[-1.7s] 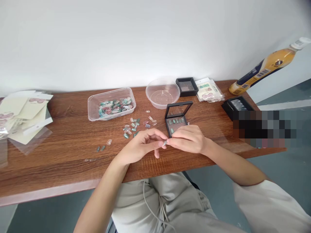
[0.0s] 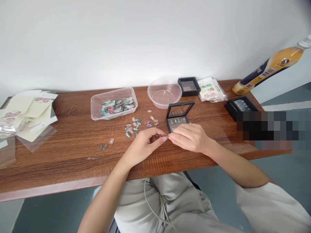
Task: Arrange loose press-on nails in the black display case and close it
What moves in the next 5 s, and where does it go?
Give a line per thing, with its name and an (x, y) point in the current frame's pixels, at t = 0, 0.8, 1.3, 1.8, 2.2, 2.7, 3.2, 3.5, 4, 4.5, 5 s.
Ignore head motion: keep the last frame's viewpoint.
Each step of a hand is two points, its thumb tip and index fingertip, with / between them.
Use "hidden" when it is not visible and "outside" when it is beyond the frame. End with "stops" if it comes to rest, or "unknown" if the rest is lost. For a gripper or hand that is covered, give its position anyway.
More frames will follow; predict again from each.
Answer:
teal press-on nail: (168, 137) (167, 141) (164, 134) (165, 131) (171, 128) (173, 131) stops
left hand: (167, 138)/(167, 138) (169, 141)/(167, 145) (166, 135)/(168, 135) (167, 134)/(170, 132) (147, 124)/(147, 120) (120, 121)/(122, 119) (122, 126)/(125, 124) (123, 128)/(125, 125) (123, 127)/(124, 129) (122, 126)/(122, 127) (121, 126)/(123, 126)
right hand: (171, 135)/(174, 139) (170, 142)/(170, 143) (170, 135)/(166, 134) (168, 134)/(167, 132) (173, 130)/(172, 128) (179, 131)/(178, 130) (179, 131)/(179, 131) (182, 130)/(182, 130) (190, 129)/(191, 130) (190, 130)/(188, 128) (190, 129)/(187, 128)

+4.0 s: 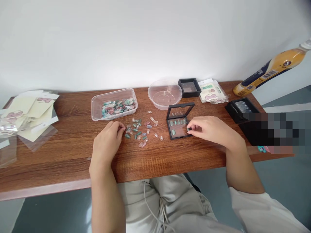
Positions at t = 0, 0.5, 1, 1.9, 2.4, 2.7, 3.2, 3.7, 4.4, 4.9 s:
left hand: (123, 128)/(124, 130) (122, 127)/(122, 127) (121, 127)/(123, 127) (130, 133)/(128, 132) (131, 133)/(130, 133) (130, 133)/(130, 133) (129, 132)/(130, 131) (130, 131)/(132, 128) (168, 148)/(168, 139) (159, 141)/(163, 139)
right hand: (190, 130)/(191, 131) (190, 131)/(188, 130) (190, 131)/(187, 129) (189, 128)/(187, 126) (188, 129)/(187, 126) (188, 129)/(186, 126) (188, 129)/(186, 126) (188, 129)/(186, 126) (172, 144)/(165, 144) (174, 139)/(170, 141)

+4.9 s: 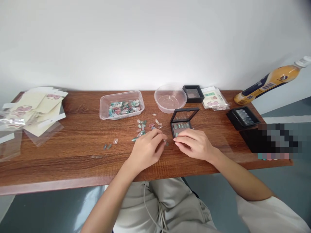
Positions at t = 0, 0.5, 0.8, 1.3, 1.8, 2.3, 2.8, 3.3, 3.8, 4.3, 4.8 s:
green patterned press-on nail: hidden hidden (169, 141) (171, 143) (170, 144) (170, 144) (173, 143) (178, 140) (180, 134) stops
left hand: (164, 142)/(167, 140) (166, 145)/(166, 144) (168, 143)/(168, 142) (170, 143)/(169, 141) (171, 145)/(171, 144) (171, 145)/(171, 146) (173, 148)/(176, 145) (170, 147)/(175, 142) (172, 148)/(174, 148) (173, 149)/(174, 150) (171, 147)/(171, 146)
right hand: (178, 141)/(175, 143) (178, 141)/(176, 142) (178, 142)/(175, 141) (175, 143)/(171, 137) (172, 146)/(168, 140) (172, 147)/(168, 146) (175, 145)/(172, 142) (180, 142)/(179, 140) (183, 135)/(182, 134) stops

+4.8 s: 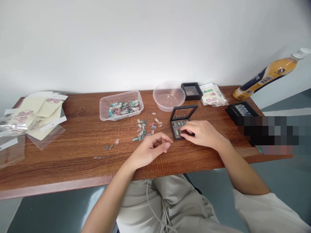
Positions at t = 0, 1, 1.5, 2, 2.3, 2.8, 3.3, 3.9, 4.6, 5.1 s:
green patterned press-on nail: hidden hidden hidden (155, 127) (167, 139) (169, 142) (171, 138) (184, 130) stops
left hand: (171, 144)/(172, 144) (144, 127)/(141, 126) (147, 127)/(143, 126) (156, 129)/(154, 128) (169, 140)/(166, 136) (172, 143)/(169, 141) (168, 142)/(167, 132) (168, 141)/(168, 135) (168, 139)/(167, 135) (150, 128)/(148, 125)
right hand: (183, 133)/(183, 133) (185, 130)/(185, 131) (185, 131)/(184, 132) (185, 131)/(183, 132) (176, 144)/(174, 140) (173, 144)/(169, 143) (174, 140)/(172, 139) (186, 130)/(185, 129) (185, 132)/(183, 131) (189, 127)/(188, 127)

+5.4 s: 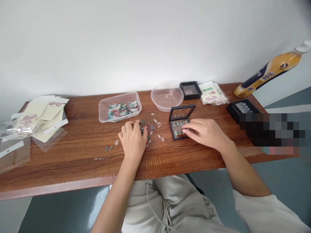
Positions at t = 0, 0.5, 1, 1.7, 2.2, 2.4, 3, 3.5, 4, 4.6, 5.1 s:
green and pink press-on nail: hidden hidden hidden (165, 141) (168, 140) (171, 138) (187, 125) (186, 129) stops
left hand: (145, 128)/(139, 121) (144, 127)/(144, 124) (145, 126)/(145, 124) (168, 141)/(165, 139) (169, 145)/(172, 137) (169, 150)/(173, 134) (166, 149)/(171, 138) (168, 150)/(172, 142) stops
right hand: (186, 130)/(184, 129) (185, 131)/(184, 131) (185, 130)/(184, 131) (169, 148)/(165, 143) (168, 147)/(170, 144) (172, 141)/(172, 140) (188, 128)/(187, 126) (187, 131)/(186, 131) (188, 132)/(186, 131) (190, 130)/(188, 130) (191, 129)/(190, 127)

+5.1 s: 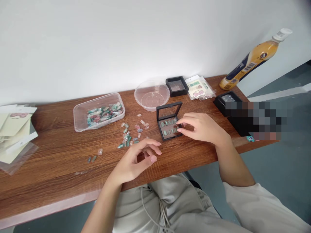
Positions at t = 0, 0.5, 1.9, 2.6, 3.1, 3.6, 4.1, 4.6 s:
black hinged display case: (170, 121) (170, 121) (167, 130) (162, 131) (161, 130) (161, 129) (161, 129) (159, 130)
left hand: (155, 157)/(160, 147) (153, 145)/(152, 139) (155, 143)/(145, 121) (155, 141)/(149, 122) (154, 141)/(152, 125) (155, 142)/(154, 126) (155, 142)/(154, 126) (149, 139)/(147, 130)
right hand: (180, 129)/(179, 127) (188, 117)/(186, 99) (182, 122)/(176, 116) (175, 138)/(170, 135) (170, 143)/(166, 139) (168, 143)/(163, 141) (167, 147)/(163, 141) (164, 145)/(159, 122)

